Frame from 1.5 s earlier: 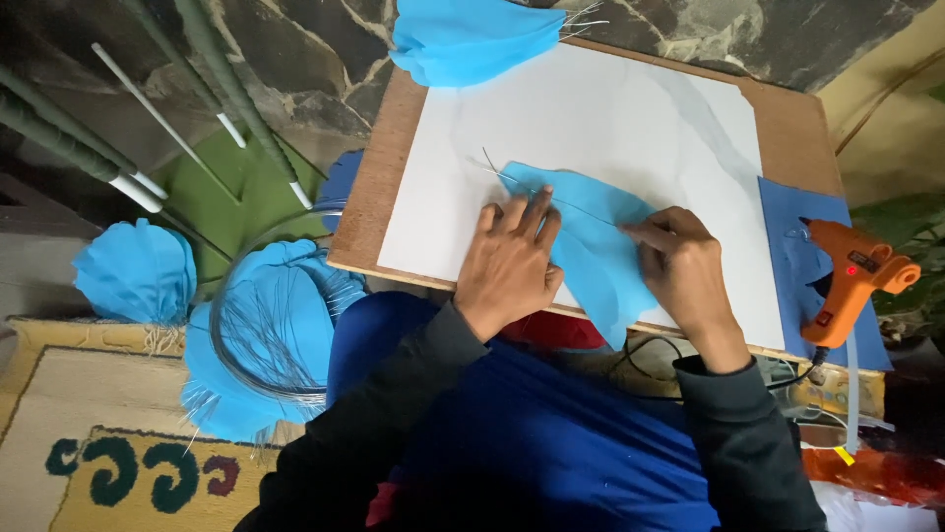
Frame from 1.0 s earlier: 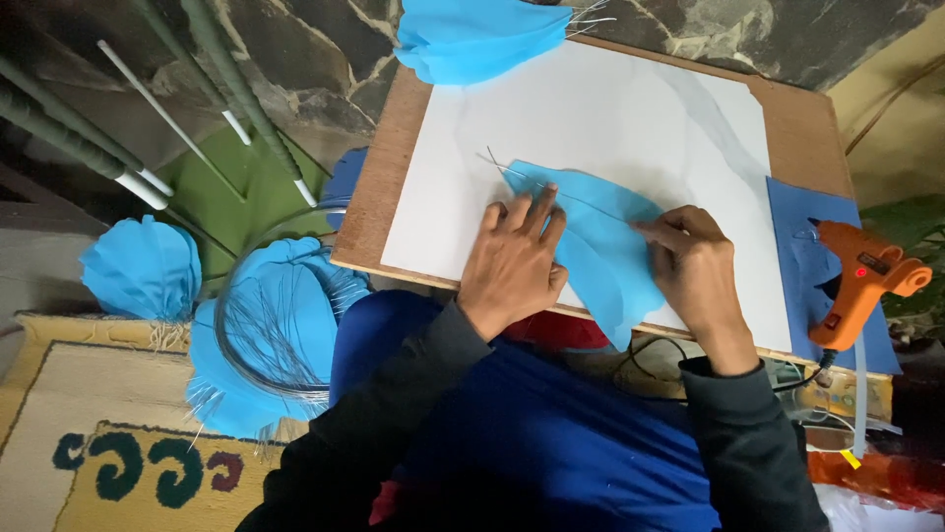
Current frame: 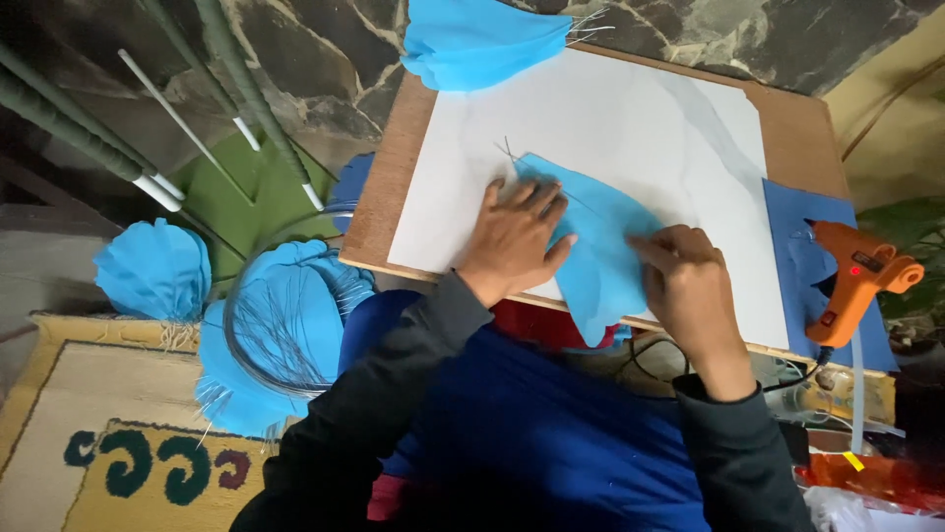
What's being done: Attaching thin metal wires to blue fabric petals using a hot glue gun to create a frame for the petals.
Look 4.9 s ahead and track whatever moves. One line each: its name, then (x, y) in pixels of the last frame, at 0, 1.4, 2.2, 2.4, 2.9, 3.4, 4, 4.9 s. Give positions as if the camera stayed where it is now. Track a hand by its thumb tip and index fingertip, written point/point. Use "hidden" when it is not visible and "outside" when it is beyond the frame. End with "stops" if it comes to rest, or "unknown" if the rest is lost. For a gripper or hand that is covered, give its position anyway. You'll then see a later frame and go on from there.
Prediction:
right hand: (658, 257)/(630, 247) (660, 251)/(630, 244) (661, 251)/(633, 241) (663, 250)/(631, 240) (661, 252)/(633, 243) (661, 248)/(634, 239) (663, 256)/(641, 232) (658, 250)/(649, 240)

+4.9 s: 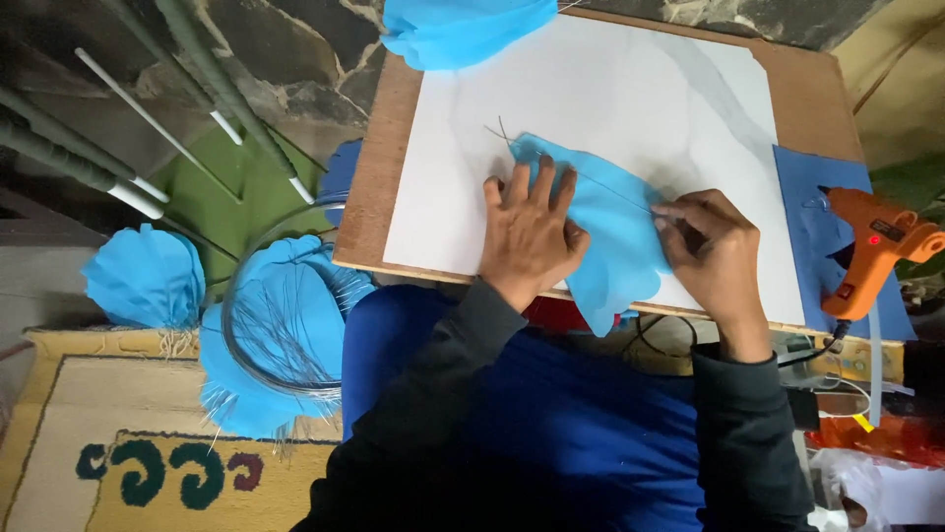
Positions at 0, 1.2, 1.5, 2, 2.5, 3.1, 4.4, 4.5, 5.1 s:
right hand: (663, 225)/(653, 215) (668, 234)/(665, 225) (666, 231)/(665, 230) (666, 232)/(663, 227) (676, 232)/(671, 222) (696, 237)/(676, 218) (686, 248)/(657, 229) stops

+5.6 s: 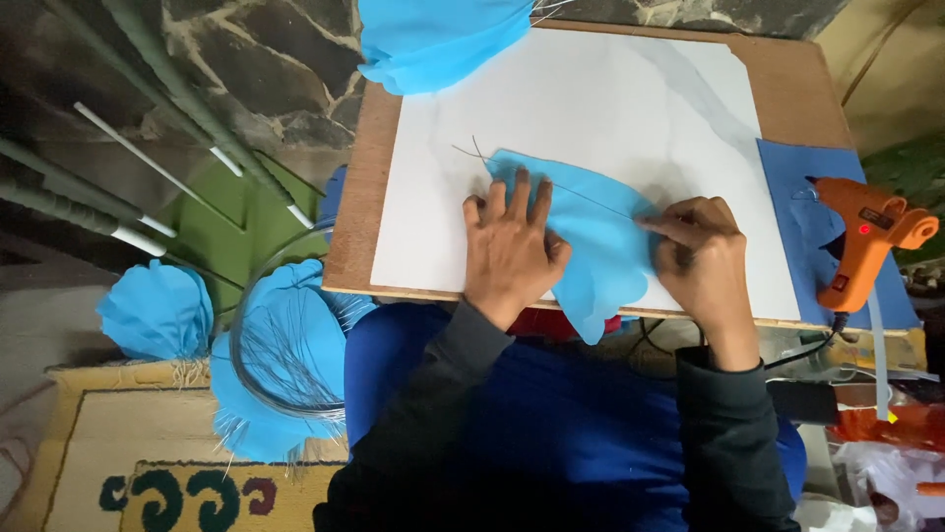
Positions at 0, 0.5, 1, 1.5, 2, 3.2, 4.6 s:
orange hot glue gun: (865, 232) (865, 232) (865, 232) (865, 232) (865, 232) (887, 225) (630, 157)
right hand: (671, 247)/(638, 227) (671, 245)/(639, 226) (669, 248)/(641, 224) (660, 247)/(630, 230) (661, 246)/(632, 228) (854, 233)/(874, 232) (620, 182)/(652, 183)

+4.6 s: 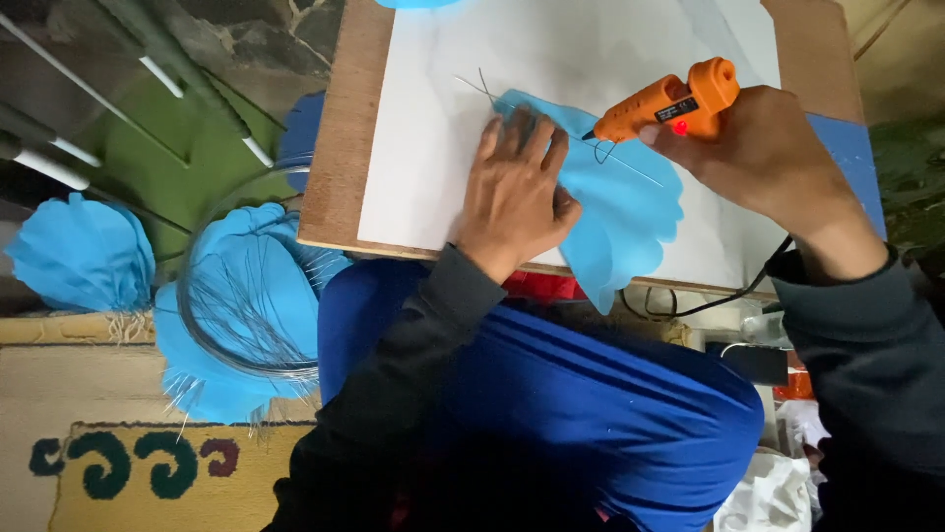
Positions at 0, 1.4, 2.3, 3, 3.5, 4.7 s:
orange hot glue gun: (676, 111) (682, 109) (683, 108) (856, 166) outside outside
left hand: (562, 192)/(553, 132) (564, 189)/(554, 132) (561, 190)/(551, 132) (562, 197)/(564, 137) (574, 189)/(583, 133) (560, 193)/(569, 139)
right hand: (658, 140)/(690, 144) (658, 141)/(701, 132) (662, 162)/(687, 131) (771, 184)/(824, 174) outside outside

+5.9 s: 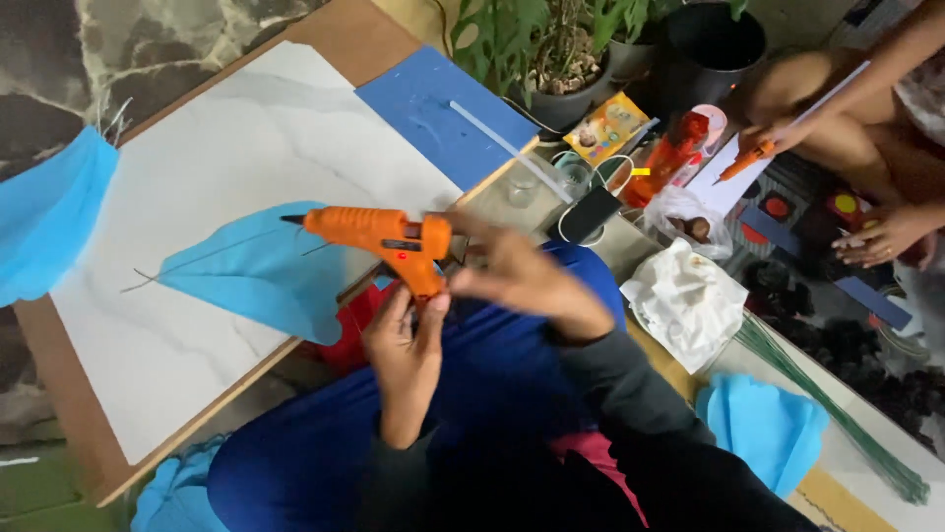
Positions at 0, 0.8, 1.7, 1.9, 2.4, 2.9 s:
orange hot glue gun: (391, 241) (379, 232) (345, 273) (329, 269) (358, 270) (379, 282)
translucent glue stick: (509, 151) hidden hidden (494, 246) (456, 287) (469, 295)
left hand: (444, 302)/(430, 275) (436, 292)/(422, 261) (408, 321)/(391, 288) (394, 320)/(383, 293) (410, 326)/(410, 310) (421, 340)/(409, 324)
right hand: (452, 264)/(441, 225) (498, 161)/(503, 155) (479, 257)/(482, 255) (496, 257)/(497, 256) (489, 301)/(479, 276) (499, 309)/(486, 286)

